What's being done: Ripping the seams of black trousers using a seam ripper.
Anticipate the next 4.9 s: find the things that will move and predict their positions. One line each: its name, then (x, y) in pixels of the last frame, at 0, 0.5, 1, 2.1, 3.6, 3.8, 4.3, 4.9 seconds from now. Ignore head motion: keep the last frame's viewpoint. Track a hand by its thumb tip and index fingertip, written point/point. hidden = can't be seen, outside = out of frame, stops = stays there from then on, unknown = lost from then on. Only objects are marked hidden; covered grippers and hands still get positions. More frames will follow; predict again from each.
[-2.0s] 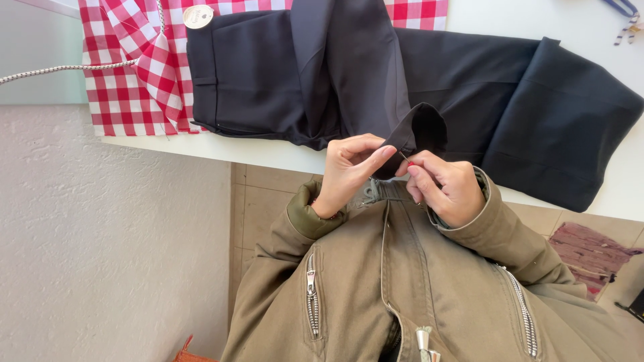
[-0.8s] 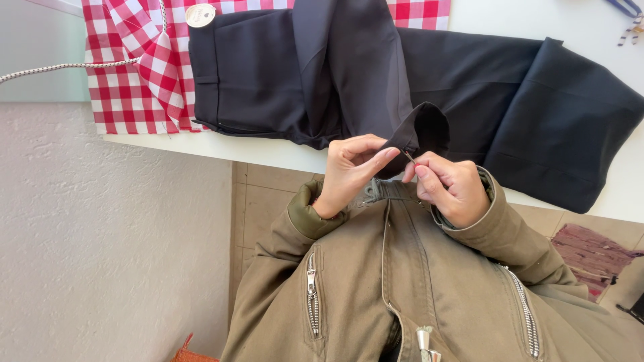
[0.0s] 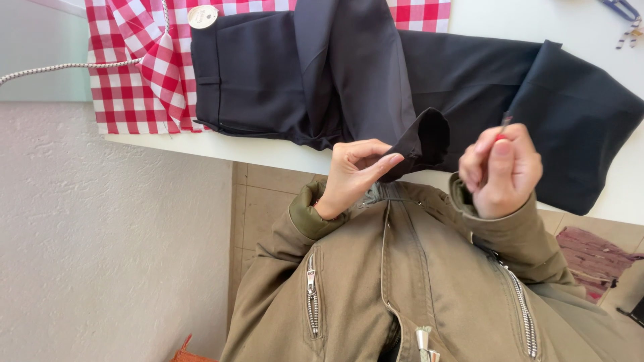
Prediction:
black trousers: (383, 86) (382, 88) (383, 89) (384, 86) (386, 90) (380, 93) (371, 94) (373, 95)
red seam ripper: (500, 136) (423, 170) (446, 135) (421, 137) (478, 99) (460, 178) (449, 191) (436, 184)
left hand: (397, 158)/(401, 154) (392, 153)/(395, 152) (394, 152)/(397, 151) (388, 141)/(391, 130) (409, 166)/(419, 168) (419, 172)/(427, 172) (417, 174)/(409, 174) (419, 169)/(419, 149)
right hand: (503, 142)/(486, 150) (413, 161)/(408, 154) (413, 141)/(410, 111) (400, 149)/(411, 142) (464, 108)/(469, 92) (461, 185)/(444, 180) (451, 197)/(438, 198) (438, 187)/(436, 182)

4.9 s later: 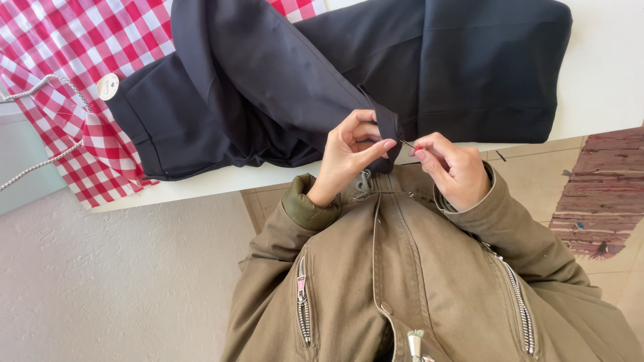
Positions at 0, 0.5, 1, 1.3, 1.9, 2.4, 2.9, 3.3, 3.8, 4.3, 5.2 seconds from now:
black trousers: (315, 82) (318, 80) (324, 74) (331, 72) (335, 71) (335, 70) (337, 69) (329, 72) (319, 82) (322, 79) (325, 80)
red seam ripper: (418, 150) (416, 148) (416, 147) (415, 149) (414, 155) (413, 154) (411, 152) (407, 149) (398, 154) stops
left hand: (390, 142)/(386, 119) (397, 144)/(392, 120) (400, 142)/(389, 151) (402, 145)/(392, 152) (393, 143)/(397, 139) (394, 146)/(398, 141) (398, 148)/(400, 146) (392, 137)/(385, 146) (387, 146)/(383, 151) (387, 145)/(381, 150) (385, 136)/(386, 138)
right hand: (419, 153)/(418, 147) (416, 149)/(414, 148) (416, 152)/(413, 157) (417, 152)/(412, 160) (418, 159)/(413, 163) (416, 159)/(411, 164) (411, 158)/(407, 166) (411, 152)/(404, 160) (401, 159)/(393, 167) (402, 157)/(393, 168) (397, 159)/(391, 166)

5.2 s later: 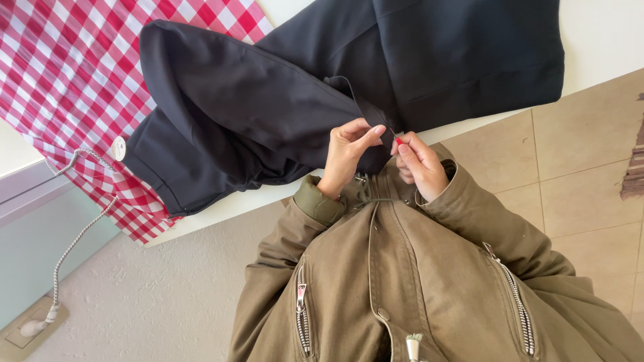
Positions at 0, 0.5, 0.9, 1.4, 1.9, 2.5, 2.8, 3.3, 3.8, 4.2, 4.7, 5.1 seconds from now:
left hand: (381, 127)/(384, 128) (381, 131)/(385, 124) (382, 134)/(387, 127) (387, 137)/(389, 134) (387, 139)/(388, 140) stops

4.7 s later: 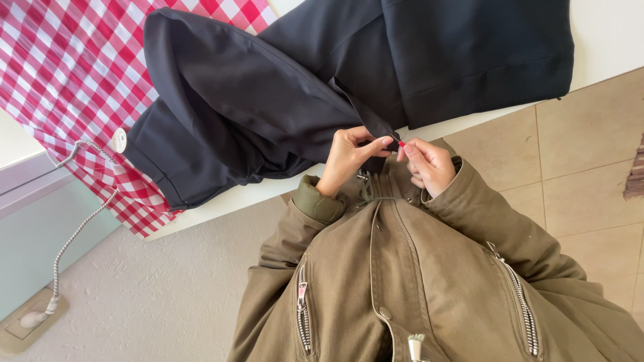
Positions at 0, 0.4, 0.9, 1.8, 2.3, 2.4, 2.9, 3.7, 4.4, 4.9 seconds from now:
black trousers: (307, 84) (306, 85) (306, 83) (308, 82) (308, 83) (307, 83) (307, 82) (302, 86) (297, 102) (285, 107)
red seam ripper: (401, 144) (402, 144) (401, 145) (404, 147) (401, 146) (401, 145) (400, 145) (386, 114) (387, 126) (377, 156)
left hand: (386, 140)/(389, 138) (387, 139)/(390, 137) (386, 139)/(391, 137) (384, 139)/(390, 137) (385, 141)/(390, 137) (386, 141)/(391, 138) (387, 141)/(393, 137) (345, 133)/(328, 116) (338, 148)/(334, 142) (354, 148)/(351, 141)
right hand: (409, 146)/(403, 162) (410, 144)/(404, 161) (408, 147)/(407, 166) (410, 151)/(406, 165) (409, 151)/(406, 167) (408, 148)/(405, 165) (409, 147)/(405, 165) (367, 122)/(375, 128) (372, 134)/(381, 131) (383, 166)/(374, 166)

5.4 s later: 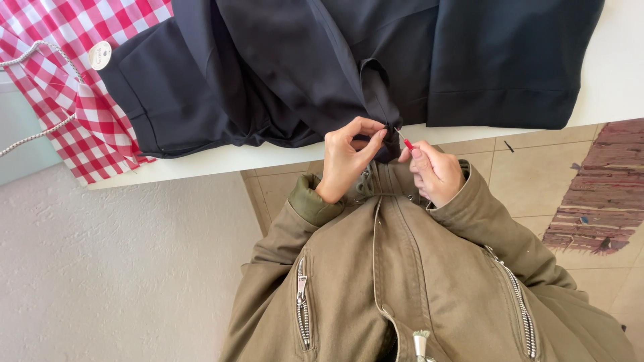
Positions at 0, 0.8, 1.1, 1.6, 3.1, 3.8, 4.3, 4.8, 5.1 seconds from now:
red seam ripper: (409, 145) (401, 145) (399, 140) (399, 139) (424, 118) (398, 123) (421, 124) (400, 146) (400, 143)
left hand: (383, 131)/(382, 127) (386, 132)/(384, 127) (387, 134)/(386, 126) (388, 139)/(388, 133) (381, 132)/(381, 126) (379, 130)/(372, 118) (381, 125)/(381, 121) (387, 128)/(386, 122) (386, 133)/(387, 126)
right hand: (412, 152)/(404, 162) (402, 158)/(400, 162) (400, 154)/(399, 159) (404, 149)/(399, 159) (420, 132)/(416, 124) (387, 126)/(398, 126) (418, 133)/(415, 125) (402, 155)/(395, 155) (403, 151)/(393, 153)

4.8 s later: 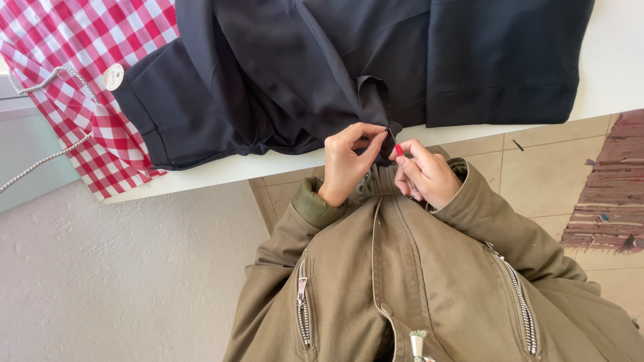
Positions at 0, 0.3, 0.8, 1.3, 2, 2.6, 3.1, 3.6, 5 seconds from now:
red seam ripper: (399, 150) (399, 147) (399, 146) (411, 115) (408, 125) (397, 148) (397, 144) stops
left hand: (383, 133)/(383, 127) (383, 137)/(383, 130) (380, 137)/(379, 131) (371, 129)/(370, 125) (375, 128)/(372, 124) (382, 131)/(384, 122) (383, 131)/(386, 121) (386, 134)/(388, 125) (385, 133)/(385, 126)
right hand: (401, 158)/(394, 159) (402, 154)/(392, 156) (406, 148)/(396, 154) (389, 125)/(399, 122) (392, 130)/(404, 132) (392, 159)/(392, 157) (395, 154)/(393, 157) (400, 150)/(394, 160) (399, 148)/(394, 149)

